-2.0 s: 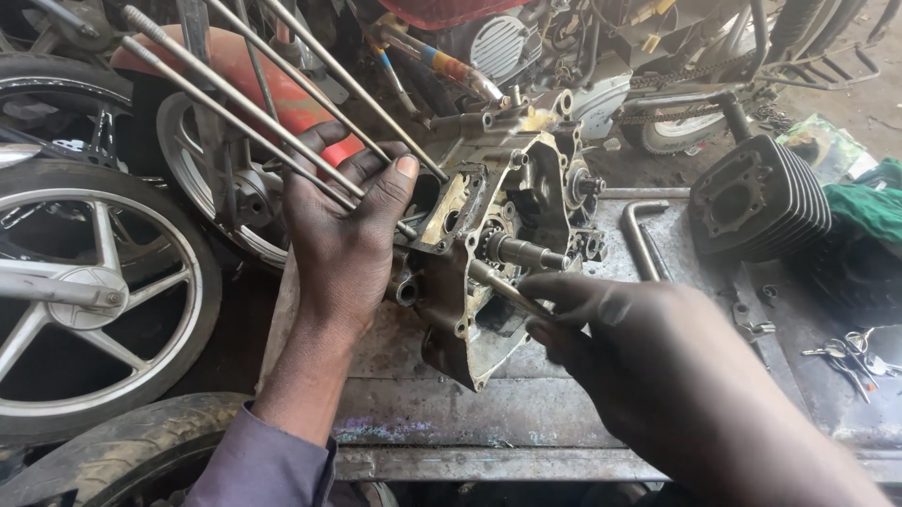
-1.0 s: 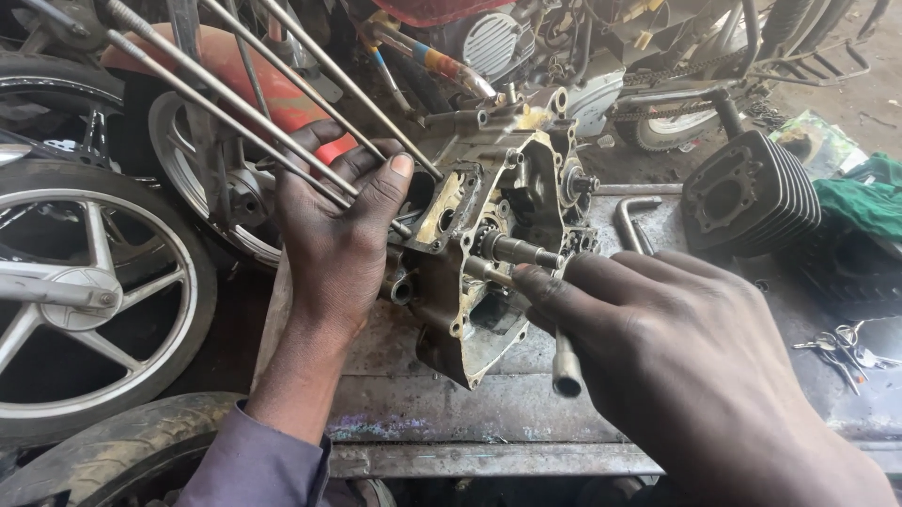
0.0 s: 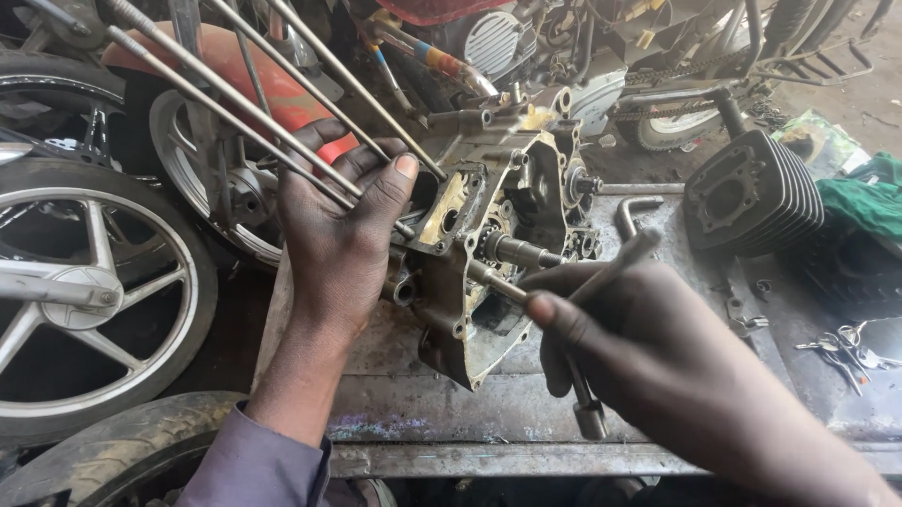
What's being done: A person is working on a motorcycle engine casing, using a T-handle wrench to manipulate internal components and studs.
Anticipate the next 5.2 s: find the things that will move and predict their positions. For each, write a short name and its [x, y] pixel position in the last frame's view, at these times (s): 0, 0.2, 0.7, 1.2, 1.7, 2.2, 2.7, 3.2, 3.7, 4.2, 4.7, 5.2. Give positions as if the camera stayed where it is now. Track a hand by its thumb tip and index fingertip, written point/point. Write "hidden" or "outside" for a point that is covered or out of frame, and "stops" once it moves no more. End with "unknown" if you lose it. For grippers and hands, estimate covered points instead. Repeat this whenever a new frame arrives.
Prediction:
Y-shaped metal socket wrench: [557, 310] [571, 307] [566, 304] [559, 311] [573, 309] [557, 309] [571, 297] [556, 309] [564, 297] [553, 303] stops
right hand: [519, 305]/[553, 385] [557, 319]/[548, 365] [628, 342]/[528, 285] [579, 336]/[516, 288] [547, 319]/[575, 352] [602, 354]/[511, 283] [544, 285]/[574, 388] [572, 336]/[506, 292] [545, 275]/[557, 378] [593, 334]/[527, 288] [584, 319]/[525, 293] [538, 319]/[520, 290]

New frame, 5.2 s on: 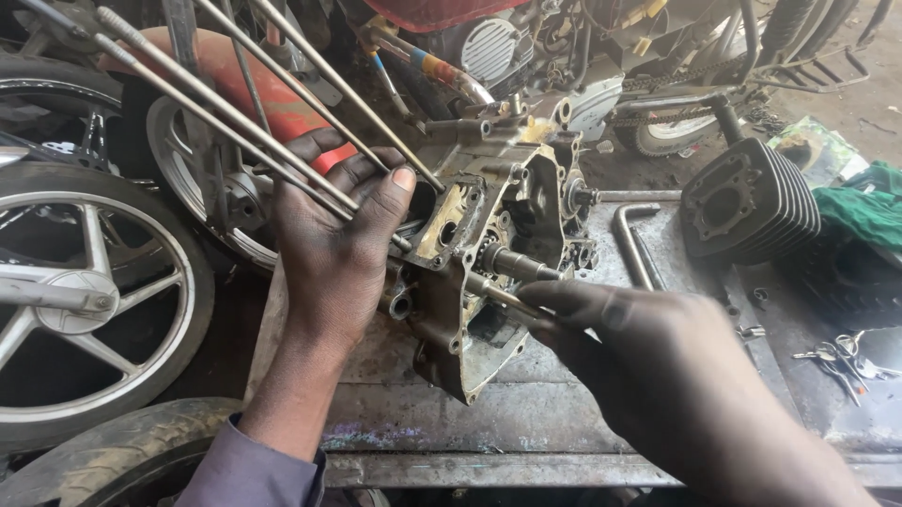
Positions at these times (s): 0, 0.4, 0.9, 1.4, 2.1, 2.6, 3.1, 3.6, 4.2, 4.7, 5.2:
Y-shaped metal socket wrench: [555, 321] [565, 319] [553, 314] [566, 312] [560, 325] [564, 321] [554, 316] [578, 306] [557, 323] [558, 310] [579, 305]
right hand: [539, 331]/[520, 301] [550, 323]/[520, 311] [538, 331]/[524, 296] [559, 297]/[561, 391] [537, 334]/[520, 306] [552, 325]/[525, 311] [538, 330]/[523, 302] [571, 278]/[577, 384] [534, 334]/[531, 314] [549, 312]/[526, 291] [560, 292]/[565, 358]

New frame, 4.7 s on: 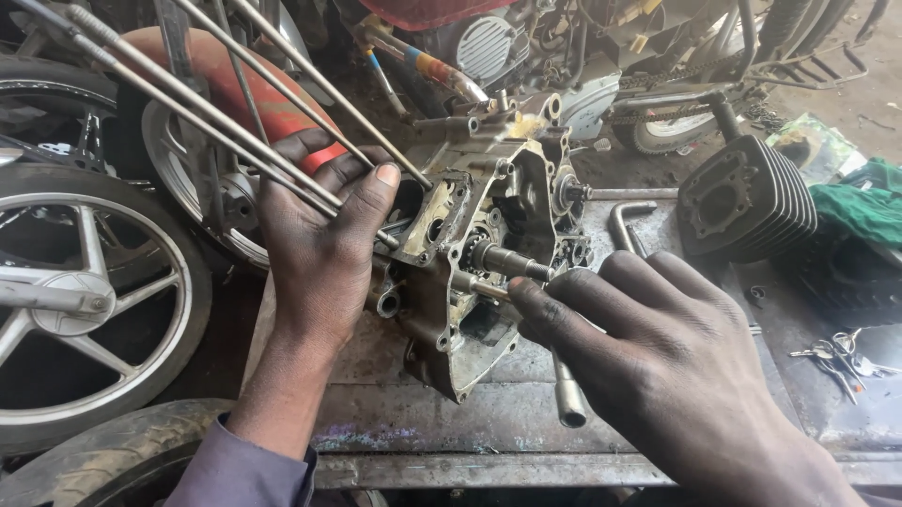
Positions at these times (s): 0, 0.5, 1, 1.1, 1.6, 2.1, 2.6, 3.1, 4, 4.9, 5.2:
Y-shaped metal socket wrench: [550, 311] [571, 306] [549, 320] [547, 316] [563, 307] [548, 319] [553, 312] [539, 327] [558, 316] [557, 311] [554, 324]
right hand: [541, 314]/[518, 292] [552, 293]/[557, 360] [521, 328]/[514, 311] [528, 324]/[517, 302] [558, 281]/[562, 384] [523, 329]/[513, 308] [553, 279]/[546, 390] [519, 345]/[515, 320] [544, 323]/[519, 320] [556, 278]/[550, 387] [545, 332]/[513, 314]

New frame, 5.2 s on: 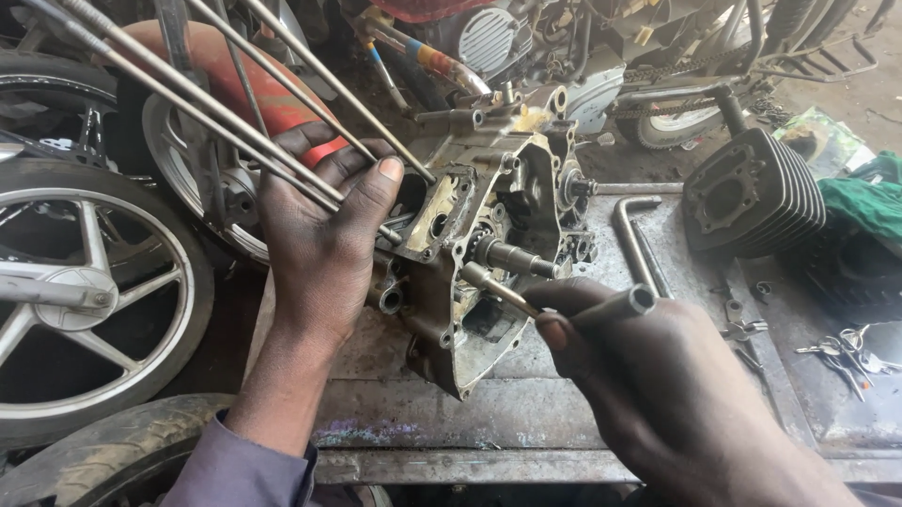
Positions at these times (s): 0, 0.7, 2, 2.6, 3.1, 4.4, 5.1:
Y-shaped metal socket wrench: [561, 323] [553, 312] [575, 301] [551, 315] [569, 308] [548, 325] [570, 300]
right hand: [552, 331]/[518, 312] [545, 285]/[522, 386] [562, 292]/[553, 351] [531, 326]/[513, 295] [550, 300]/[551, 380] [529, 340]/[514, 319] [554, 302]/[539, 328]

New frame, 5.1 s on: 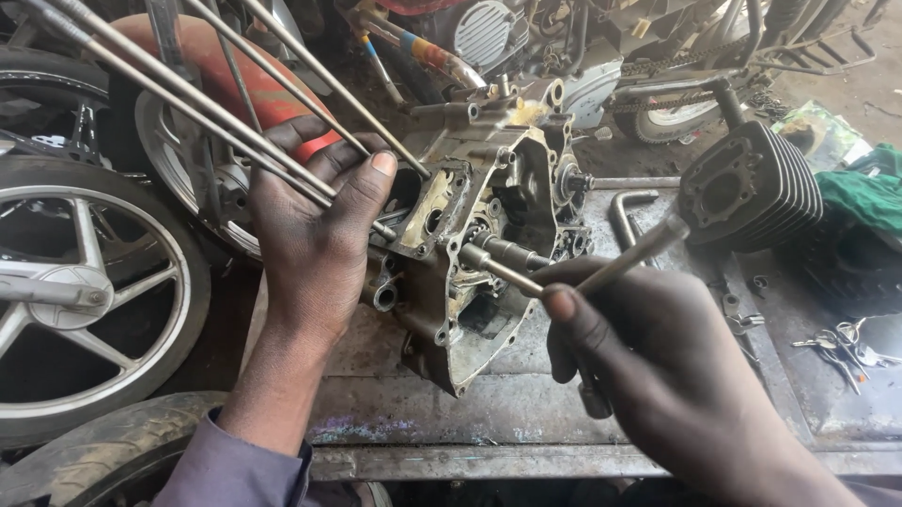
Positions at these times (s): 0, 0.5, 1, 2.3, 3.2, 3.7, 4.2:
Y-shaped metal socket wrench: [565, 297] [545, 326] [542, 312] [550, 310] [554, 309] [553, 316] [552, 317]
right hand: [548, 300]/[534, 326] [526, 337]/[508, 307] [594, 324]/[523, 299] [527, 310]/[507, 321] [532, 322]/[528, 305] [530, 327]/[525, 345] [538, 326]/[552, 345]

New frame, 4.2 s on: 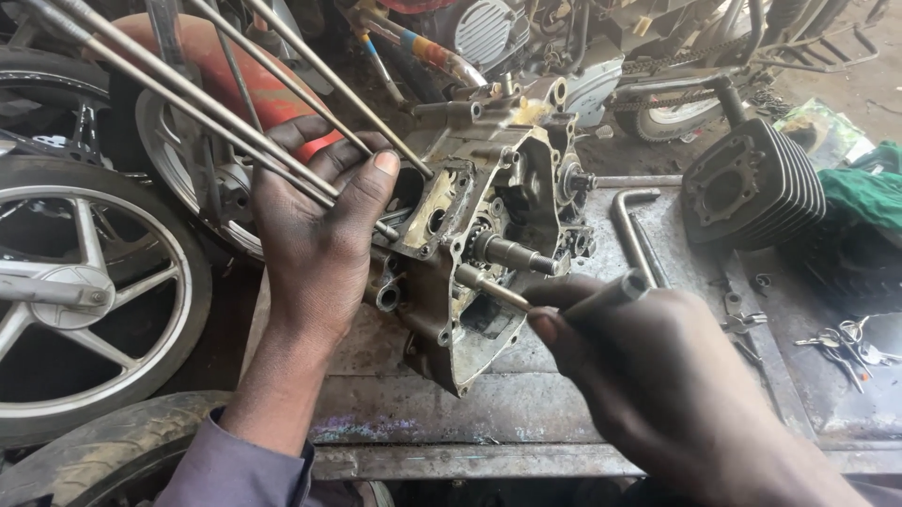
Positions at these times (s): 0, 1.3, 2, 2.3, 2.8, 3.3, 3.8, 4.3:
Y-shaped metal socket wrench: [555, 318] [548, 324] [568, 302] [556, 318] [546, 317] [564, 308] [549, 313] [578, 292]
right hand: [542, 328]/[556, 347] [522, 334]/[517, 311] [548, 295]/[560, 384] [543, 334]/[521, 301] [526, 324]/[526, 366] [541, 311]/[556, 366] [528, 325]/[525, 305] [561, 277]/[566, 372]

